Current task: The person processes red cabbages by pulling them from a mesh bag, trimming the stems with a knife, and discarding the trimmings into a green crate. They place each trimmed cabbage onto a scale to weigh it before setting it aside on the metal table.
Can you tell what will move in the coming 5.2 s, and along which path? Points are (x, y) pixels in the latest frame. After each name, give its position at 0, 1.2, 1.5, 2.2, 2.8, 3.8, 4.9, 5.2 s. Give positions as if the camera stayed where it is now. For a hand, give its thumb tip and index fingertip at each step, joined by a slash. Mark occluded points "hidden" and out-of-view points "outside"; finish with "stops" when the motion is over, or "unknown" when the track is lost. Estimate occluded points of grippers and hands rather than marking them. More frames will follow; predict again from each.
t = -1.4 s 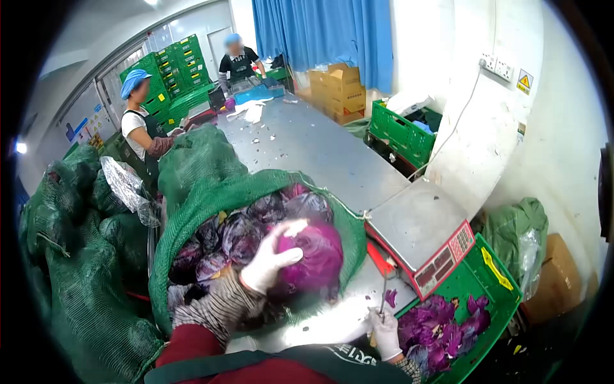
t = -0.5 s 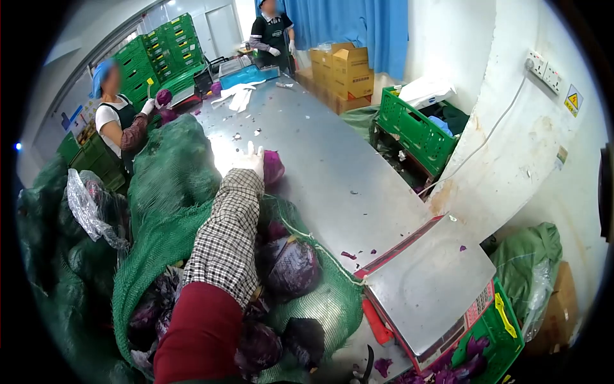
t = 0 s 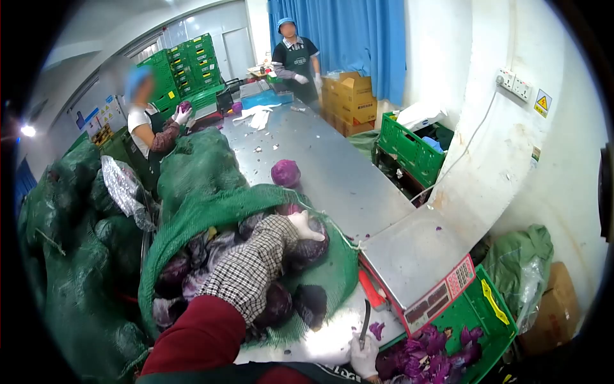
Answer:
red cabbage: (306, 245) (343, 345) (361, 363) (356, 351) (356, 353) (358, 344) (339, 356) (353, 366)
curved knife: (365, 326) (384, 363) (397, 363) (383, 357) (359, 366) (377, 349) (376, 348) (393, 359)
left hand: (324, 240)/(308, 213) (346, 349)/(342, 306) (346, 375)/(380, 338) (342, 365)/(345, 311) (344, 369)/(350, 320) (366, 356)/(356, 318) (329, 371)/(334, 327) (332, 383)/(349, 338)
right hand: (353, 341)/(355, 337) (367, 374)/(367, 370) (378, 374)/(381, 366) (368, 367)/(369, 357) (352, 380)/(357, 374) (373, 360)/(374, 365) (360, 362)/(379, 343) (375, 370)/(403, 357)

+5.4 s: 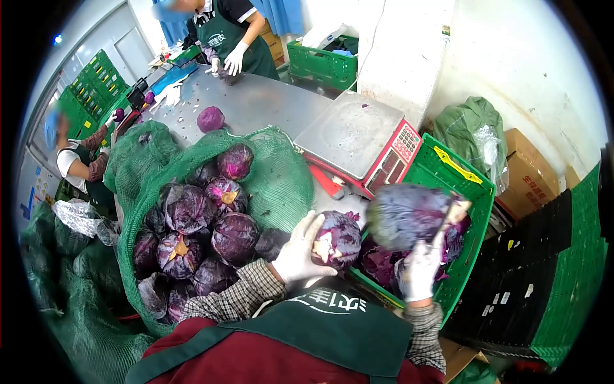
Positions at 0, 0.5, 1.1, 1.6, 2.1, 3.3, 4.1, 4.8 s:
red cabbage: (335, 240) (349, 235) (316, 229) (345, 229) (336, 226) (333, 236) (347, 246) (352, 243)
curved knife: (440, 228) (359, 240) (416, 240) (342, 222) (416, 245) (363, 236) (370, 242) (369, 215)
dark outer cabbage leaf with stem: (413, 215) (456, 235) stops
left hand: (332, 275)/(320, 216) (355, 264)/(341, 212) (310, 247)/(289, 209) (347, 261)/(320, 203) (332, 249)/(320, 194) (323, 266)/(318, 206) (358, 269)/(343, 209) (357, 264)/(342, 210)
right hand: (418, 243)/(442, 226) (357, 256)/(373, 234) (413, 246)/(406, 249) (342, 246)/(353, 232) (395, 256)/(406, 241) (350, 252)/(361, 232) (365, 259)/(375, 238) (373, 232)/(373, 223)

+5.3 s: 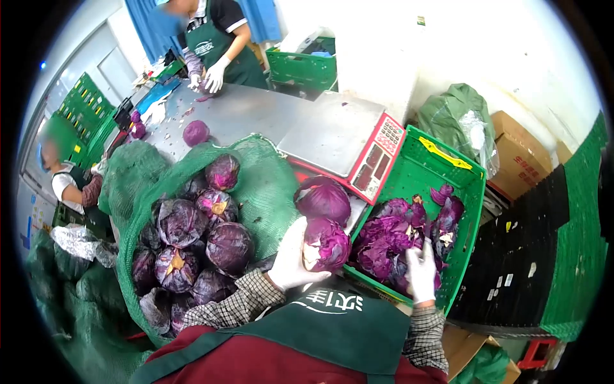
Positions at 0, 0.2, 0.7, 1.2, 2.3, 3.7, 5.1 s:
red cabbage: (324, 246) (325, 242) (314, 231) (315, 233) (330, 241) (319, 251) (307, 259)
curved knife: (423, 245) (340, 228) (403, 248) (328, 222) (349, 231) (395, 238) (384, 232)
left hand: (326, 274)/(304, 219) (327, 269)/(310, 211) (314, 238)/(292, 201) (311, 250)/(289, 202) (335, 268)/(319, 214) (312, 277)/(306, 228) (280, 294)/(288, 239)
right hand: (410, 254)/(427, 238) (339, 254)/(345, 225) (394, 262)/(398, 260) (330, 248)/(331, 225) (351, 259)/(357, 239) (390, 246)/(386, 249) (369, 241)/(374, 241)

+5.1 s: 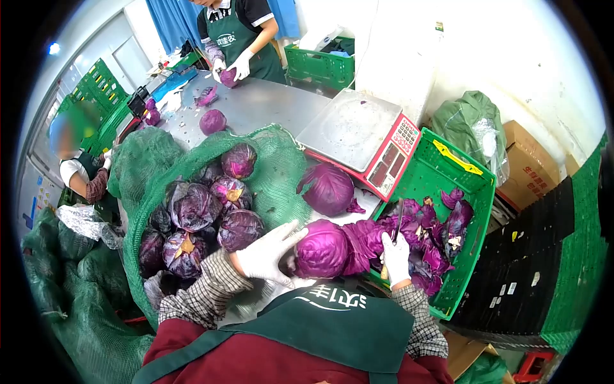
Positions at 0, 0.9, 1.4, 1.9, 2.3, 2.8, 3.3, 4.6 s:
red cabbage: (320, 250) (293, 260) (313, 243) (326, 242) (323, 226) (328, 232) (308, 230) (323, 245)
curved knife: (396, 228) (398, 229) (339, 230) (347, 224) (422, 242) (384, 220) (365, 219) (336, 232)
left hand: (291, 283)/(304, 228) (291, 288)/(274, 234) (314, 243)/(304, 212) (329, 231)/(333, 221) (309, 201)/(325, 213) (332, 242)/(355, 233) (271, 214)/(305, 213) (307, 226)/(323, 227)
right hand: (381, 237)/(385, 237) (388, 242)/(393, 236) (340, 258)/(342, 238) (353, 251)/(353, 248) (409, 263)/(412, 262) (367, 243)/(370, 209) (354, 233)/(344, 225) (345, 249)/(352, 226)

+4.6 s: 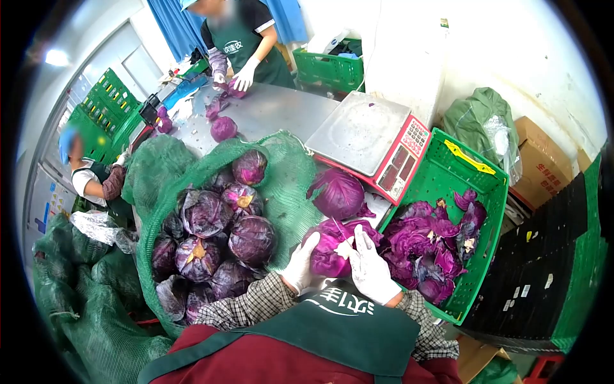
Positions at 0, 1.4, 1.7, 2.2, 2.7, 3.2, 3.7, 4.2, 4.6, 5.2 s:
red cabbage: (332, 251) (299, 249) (312, 257) (313, 260) (317, 275) (318, 278) (319, 280) (321, 280) (318, 262) (319, 269)
curved knife: (344, 237) (420, 223) (382, 230) (333, 256) (324, 278) (352, 269) (356, 270) (356, 274) (410, 223) (330, 256)
left hand: (315, 232)/(332, 232) (273, 231)/(296, 219) (279, 236)/(310, 235) (281, 235)/(303, 236) (311, 250)/(332, 249) (309, 261)/(334, 250) (301, 253)/(333, 251) (315, 250)/(342, 252) (309, 228)/(334, 230) (321, 235)/(334, 242)
right hand: (353, 255)/(360, 231) (410, 237)/(410, 225) (369, 255)/(364, 241) (345, 280)/(339, 264) (351, 289)/(345, 276) (347, 296)/(347, 281) (351, 279)/(349, 277) (351, 290)/(350, 278) (399, 248)/(403, 237) (342, 272)/(346, 241)

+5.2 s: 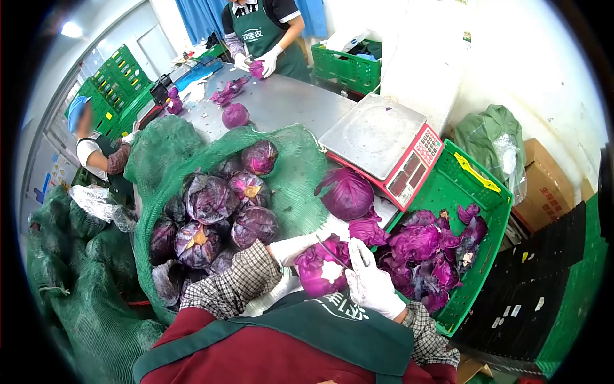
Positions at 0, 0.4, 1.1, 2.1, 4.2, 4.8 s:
red cabbage: (322, 268) (329, 272) (337, 272) (343, 128) (275, 112) (238, 101)
curved knife: (336, 256) (362, 257) (409, 212) (355, 224) (356, 206) (354, 204)
green mesh bag of cabbages: (224, 204) (224, 204) (224, 204) (224, 204) (224, 204) (224, 218)
left hand: (328, 234)/(340, 242) (339, 243)/(348, 245) (339, 270)/(354, 227) (321, 101)/(340, 113) (277, 121)/(274, 95) (212, 116)/(198, 100)
right hand: (346, 273)/(353, 242) (357, 268)/(360, 246) (403, 229)/(403, 228) (352, 242)/(352, 226) (357, 232)/(352, 224) (355, 224)/(353, 223)

